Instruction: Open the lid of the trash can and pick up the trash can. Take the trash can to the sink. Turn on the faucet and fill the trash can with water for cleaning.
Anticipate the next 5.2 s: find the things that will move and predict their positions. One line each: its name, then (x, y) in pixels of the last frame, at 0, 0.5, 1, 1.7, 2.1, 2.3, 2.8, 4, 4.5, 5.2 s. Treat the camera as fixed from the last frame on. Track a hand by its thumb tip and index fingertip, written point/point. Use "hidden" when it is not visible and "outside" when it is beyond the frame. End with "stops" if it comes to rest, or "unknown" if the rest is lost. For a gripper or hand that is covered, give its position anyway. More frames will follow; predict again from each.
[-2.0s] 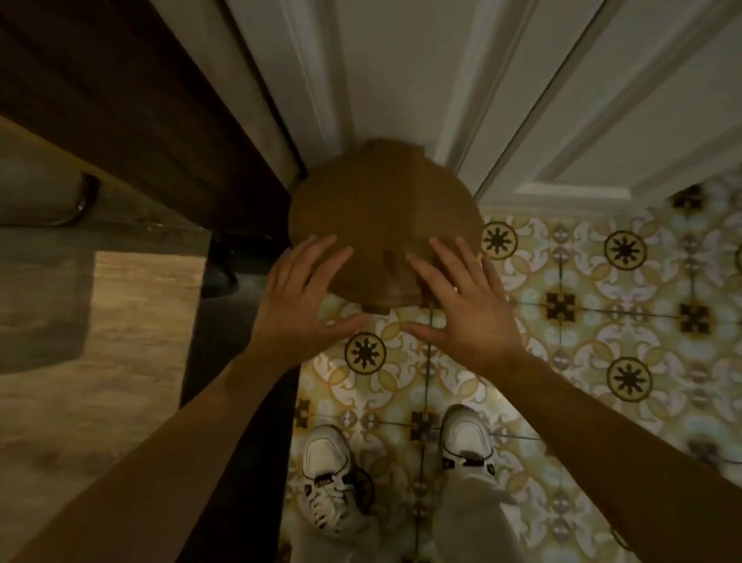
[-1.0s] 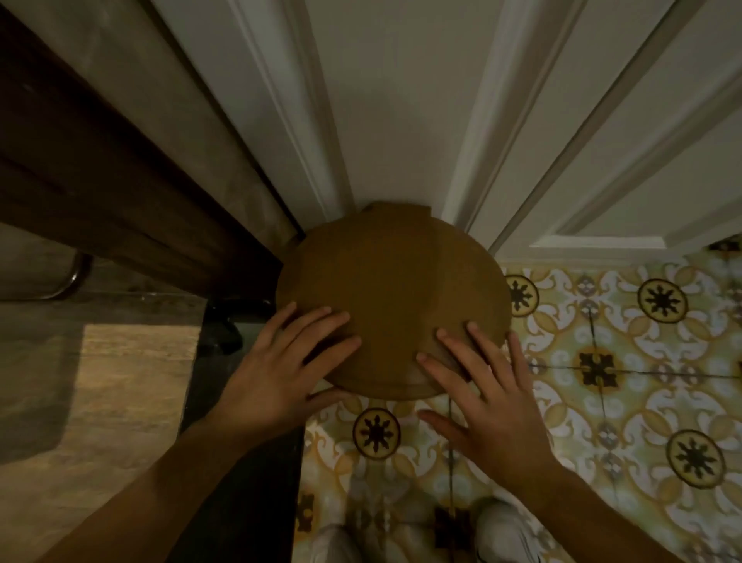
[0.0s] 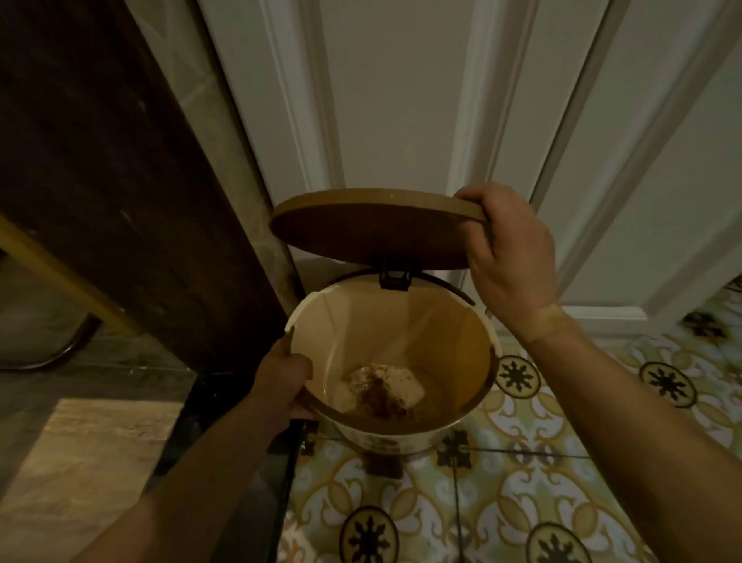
beige trash bucket with TRASH label: (392, 366) (388, 404) hidden hidden hidden hidden hidden hidden outside outside
left hand: (311, 372)/(302, 336) (255, 426)/(261, 373) unknown
right hand: (469, 213)/(454, 201) (462, 252)/(444, 231) unknown

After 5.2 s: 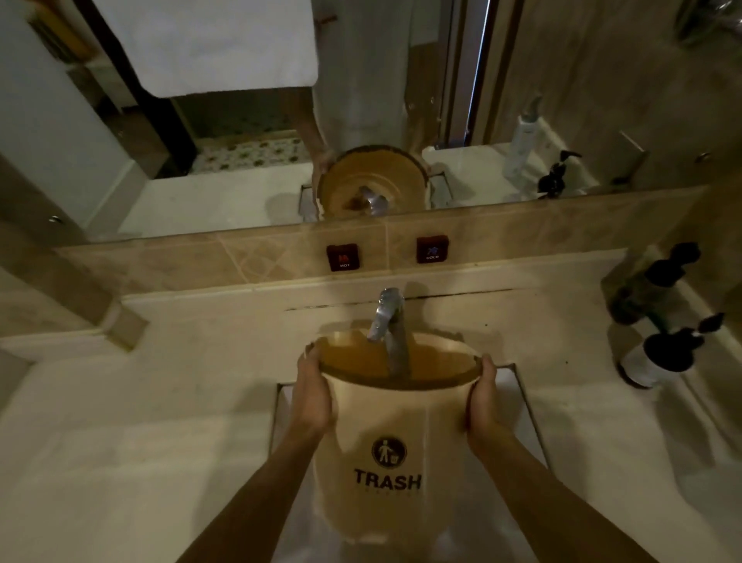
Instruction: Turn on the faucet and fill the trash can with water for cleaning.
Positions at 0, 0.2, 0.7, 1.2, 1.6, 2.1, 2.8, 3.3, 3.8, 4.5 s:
beige trash bucket with TRASH label: (392, 435) (399, 439) stops
left hand: (314, 345)/(336, 348) (313, 378)/(336, 379) (317, 368)/(322, 371) (386, 305)/(393, 334) (388, 300)/(408, 330) (390, 299)/(400, 321) stops
right hand: (483, 355)/(449, 363) (482, 353)/(445, 362) (471, 363)/(451, 367) (472, 362)/(454, 365) (474, 366)/(457, 376) (478, 368)/(461, 381) (474, 369)/(457, 372) stops

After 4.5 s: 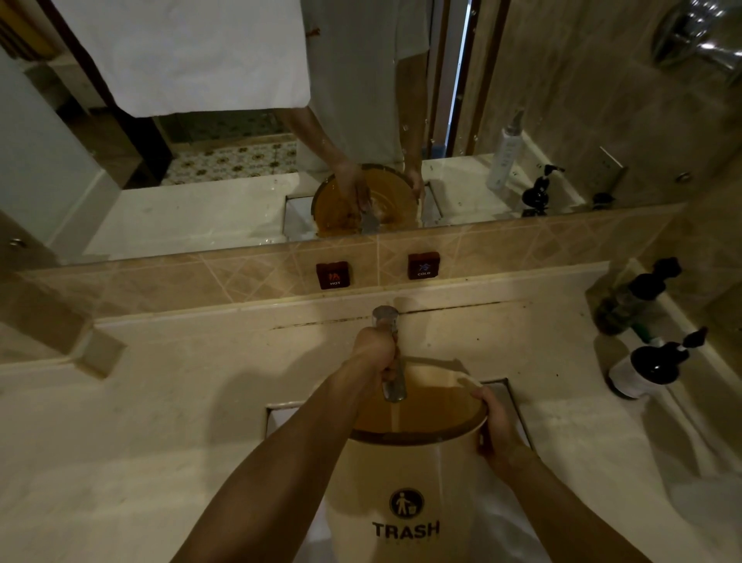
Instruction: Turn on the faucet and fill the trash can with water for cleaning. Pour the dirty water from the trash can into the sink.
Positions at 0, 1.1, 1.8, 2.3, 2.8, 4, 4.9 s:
beige trash bucket with TRASH label: (401, 467) (401, 466) (401, 465) (402, 467) (401, 466) (376, 479) (293, 514)
left hand: (389, 320)/(395, 342) (386, 319)/(395, 344) (388, 320)/(396, 343) (386, 318)/(398, 346) (390, 324)/(396, 360) (307, 365)/(312, 359) (124, 477)/(197, 419)
right hand: (471, 390)/(452, 392) (470, 388)/(452, 392) (470, 388)/(452, 390) (471, 390)/(452, 395) (472, 389)/(452, 386) (463, 413)/(428, 412) (407, 397)/(365, 400)

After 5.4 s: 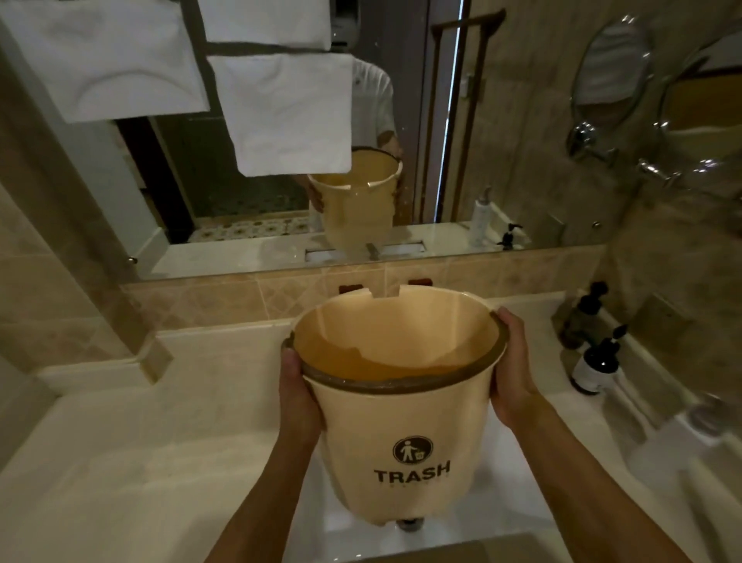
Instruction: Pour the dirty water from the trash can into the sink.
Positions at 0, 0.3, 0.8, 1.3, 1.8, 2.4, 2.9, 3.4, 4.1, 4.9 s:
beige trash bucket with TRASH label: (400, 406) (405, 425) (402, 414) (416, 396) (413, 387) (414, 405) (410, 401) (408, 399) (415, 411) (416, 409)
left hand: (294, 342)/(331, 335) (280, 351)/(320, 338) (290, 341)/(323, 329) (308, 329)/(338, 323) (308, 337)/(341, 329) (305, 344)/(340, 340) (303, 338)/(335, 333) (309, 323)/(339, 324) (314, 334)/(340, 333) (311, 338)/(335, 330)
right hand: (501, 308)/(455, 326) (499, 315)/(448, 329) (484, 303)/(442, 318) (497, 303)/(456, 320) (497, 298)/(457, 314) (484, 303)/(449, 322) (480, 303)/(444, 323) (484, 305)/(448, 323) (485, 311)/(453, 332) (481, 309)/(452, 332)

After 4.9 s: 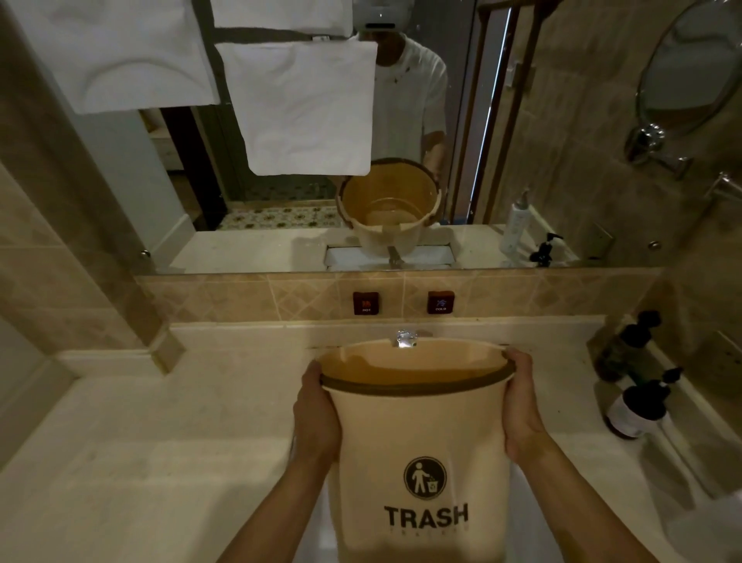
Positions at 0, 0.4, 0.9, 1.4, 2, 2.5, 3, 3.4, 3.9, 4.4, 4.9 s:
beige trash bucket with TRASH label: (420, 455) (432, 451) (431, 466) (413, 464) (429, 458) (415, 471) (338, 483) (307, 519) (296, 504) (278, 480) (270, 461)
left hand: (310, 363)/(340, 351) (324, 358)/(358, 354) (316, 368)/(349, 364) (304, 363)/(339, 357) (321, 362)/(359, 359) (318, 368)/(342, 375) (326, 343)/(331, 336) (324, 372)/(324, 380) (340, 359)/(337, 361) (359, 341)/(331, 349) (376, 341)/(336, 352)
right hand: (507, 345)/(471, 365) (528, 352)/(489, 370) (516, 356)/(479, 375) (504, 358)/(467, 378) (526, 355)/(487, 369) (505, 375)/(468, 391) (450, 445)/(420, 439) (412, 487)/(383, 489) (399, 498)/(364, 502) (367, 494)/(340, 499) (353, 496)/(322, 504)

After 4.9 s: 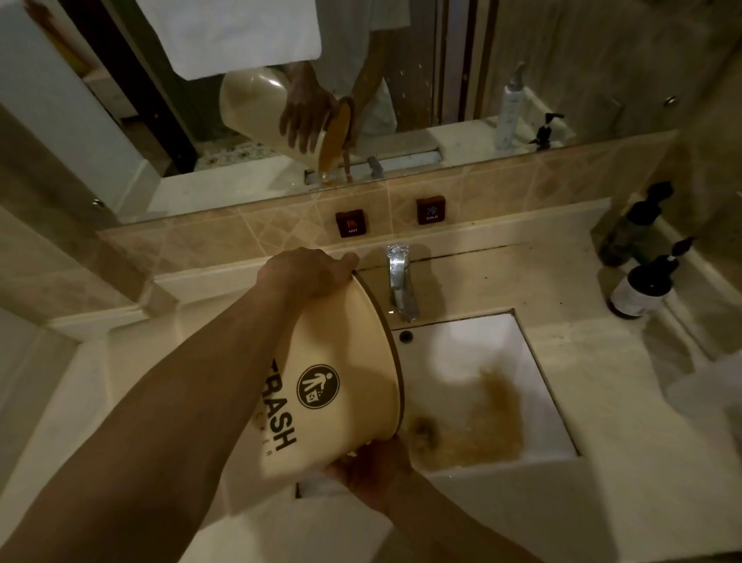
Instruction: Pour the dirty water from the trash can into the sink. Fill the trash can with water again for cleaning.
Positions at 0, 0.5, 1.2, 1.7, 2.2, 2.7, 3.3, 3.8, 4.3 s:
beige trash bucket with TRASH label: (272, 389) (265, 392) (320, 369) (394, 376) (418, 374) (415, 379) (414, 373) stops
left hand: (359, 257)/(323, 277) (332, 249)/(305, 267) (315, 245)/(310, 250) (331, 284)/(349, 298) (339, 335)/(358, 337) (340, 289)/(337, 285) (398, 257)/(400, 251) (397, 252)/(403, 255) (398, 253)/(404, 256)
right hand: (360, 408)/(333, 418) (365, 394)/(337, 405) (414, 340)/(385, 341) (460, 310)/(440, 322) (478, 319)/(460, 319) (476, 323)/(465, 318) (475, 329)/(464, 318) stops

